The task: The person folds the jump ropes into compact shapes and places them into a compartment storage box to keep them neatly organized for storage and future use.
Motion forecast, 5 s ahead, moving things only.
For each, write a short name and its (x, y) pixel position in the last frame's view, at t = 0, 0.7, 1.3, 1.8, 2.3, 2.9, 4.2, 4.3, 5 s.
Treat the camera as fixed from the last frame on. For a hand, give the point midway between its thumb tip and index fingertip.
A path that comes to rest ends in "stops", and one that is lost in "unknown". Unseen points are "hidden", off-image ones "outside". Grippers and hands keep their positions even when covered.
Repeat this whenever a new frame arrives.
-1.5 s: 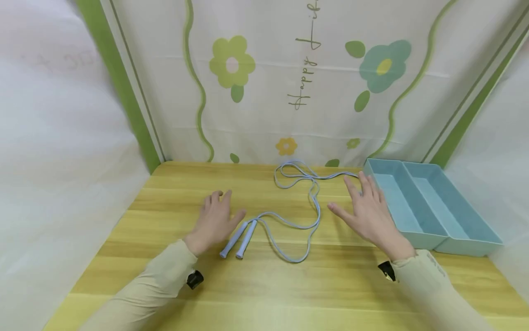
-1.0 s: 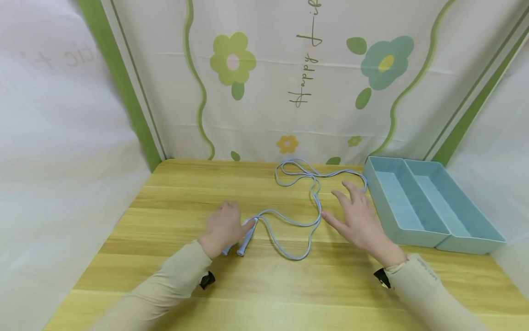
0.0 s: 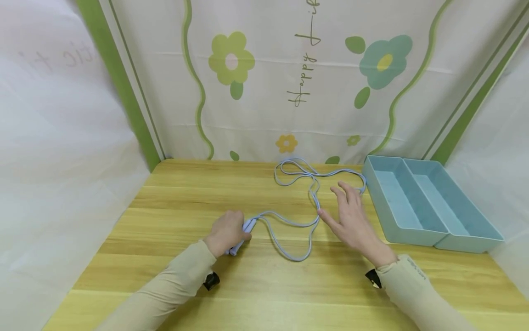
light blue jump rope: (253, 221) (253, 222) (254, 224) (253, 224) (254, 225) (256, 219) (280, 205) (281, 205) (291, 200)
left hand: (245, 237) (244, 238) (242, 237) (243, 234) (244, 235) (247, 228) (274, 210) (276, 209) (284, 204)
right hand: (327, 201) (321, 204) (316, 207) (315, 207) (314, 208) (314, 208) (291, 214) (294, 212) (302, 204)

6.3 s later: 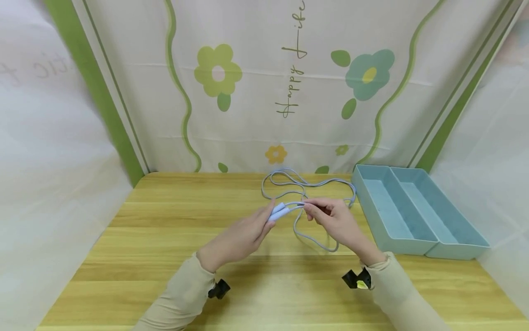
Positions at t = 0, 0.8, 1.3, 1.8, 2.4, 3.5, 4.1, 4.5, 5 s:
light blue jump rope: (283, 210) (269, 197) (269, 192) (275, 195) (279, 197) (286, 206) (284, 209) (281, 204) (281, 202)
left hand: (275, 213) (258, 200) (259, 196) (266, 200) (273, 205) (283, 215) (281, 222) (279, 218) (281, 217)
right hand: (304, 210) (311, 210) (310, 205) (314, 203) (306, 209) (300, 212) (296, 214) (282, 226) (272, 238)

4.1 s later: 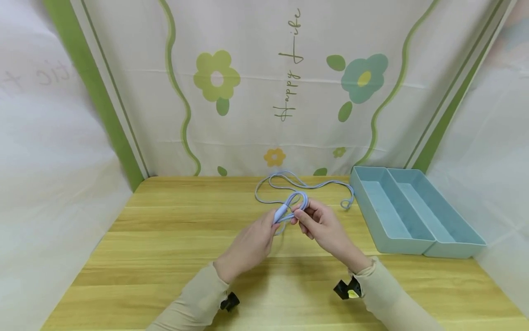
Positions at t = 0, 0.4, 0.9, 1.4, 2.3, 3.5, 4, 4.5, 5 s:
light blue jump rope: (283, 210) (280, 204) (280, 203) (277, 203) (280, 212) (291, 233) (293, 237) stops
left hand: (280, 223) (278, 219) (280, 217) (273, 213) (273, 218) (288, 235) (293, 238) (291, 243) (295, 237)
right hand: (295, 214) (281, 226) (271, 239) (280, 241) (294, 233) (293, 229) (293, 229) (294, 228) (297, 227)

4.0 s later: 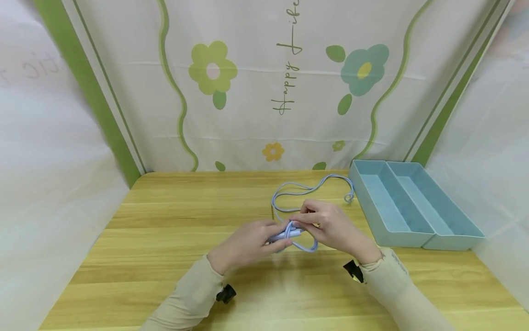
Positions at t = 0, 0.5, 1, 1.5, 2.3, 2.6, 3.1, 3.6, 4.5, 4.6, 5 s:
light blue jump rope: (293, 233) (293, 236) (294, 236) (292, 233) (277, 203) (272, 197) (271, 200) (276, 210) (282, 222) (282, 223) (280, 226)
left hand: (293, 234) (291, 239) (295, 234) (292, 235) (277, 209) (271, 204) (270, 206) (272, 217) (277, 226) stops
right hand: (293, 225) (294, 224) (296, 222) (300, 218) (294, 223) (287, 223) (284, 232) (286, 235) (285, 233) (286, 233) (284, 229)

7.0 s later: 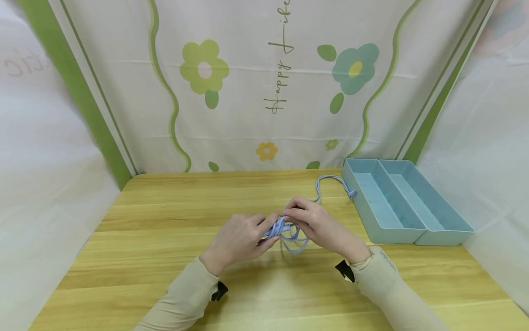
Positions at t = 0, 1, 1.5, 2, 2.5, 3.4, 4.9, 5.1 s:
light blue jump rope: (282, 227) (290, 233) (281, 217) (266, 199) (263, 198) (267, 207) (276, 221) (276, 223)
left hand: (278, 229) (289, 235) (278, 221) (264, 205) (261, 203) (265, 214) (274, 225) (275, 228)
right hand: (283, 220) (287, 219) (291, 221) (280, 225) (282, 228) stops

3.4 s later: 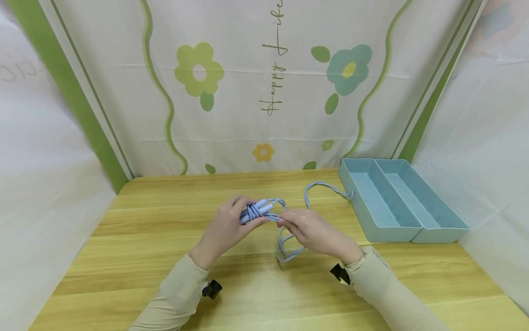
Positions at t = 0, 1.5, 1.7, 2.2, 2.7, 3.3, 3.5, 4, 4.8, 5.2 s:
light blue jump rope: (263, 208) (272, 222) (272, 224) (272, 227) (272, 228) (278, 233) (280, 233) (283, 234) (277, 218) (269, 207)
left hand: (261, 215) (270, 226) (271, 228) (270, 232) (269, 232) (275, 236) (277, 235) (281, 237) (275, 223) (268, 213)

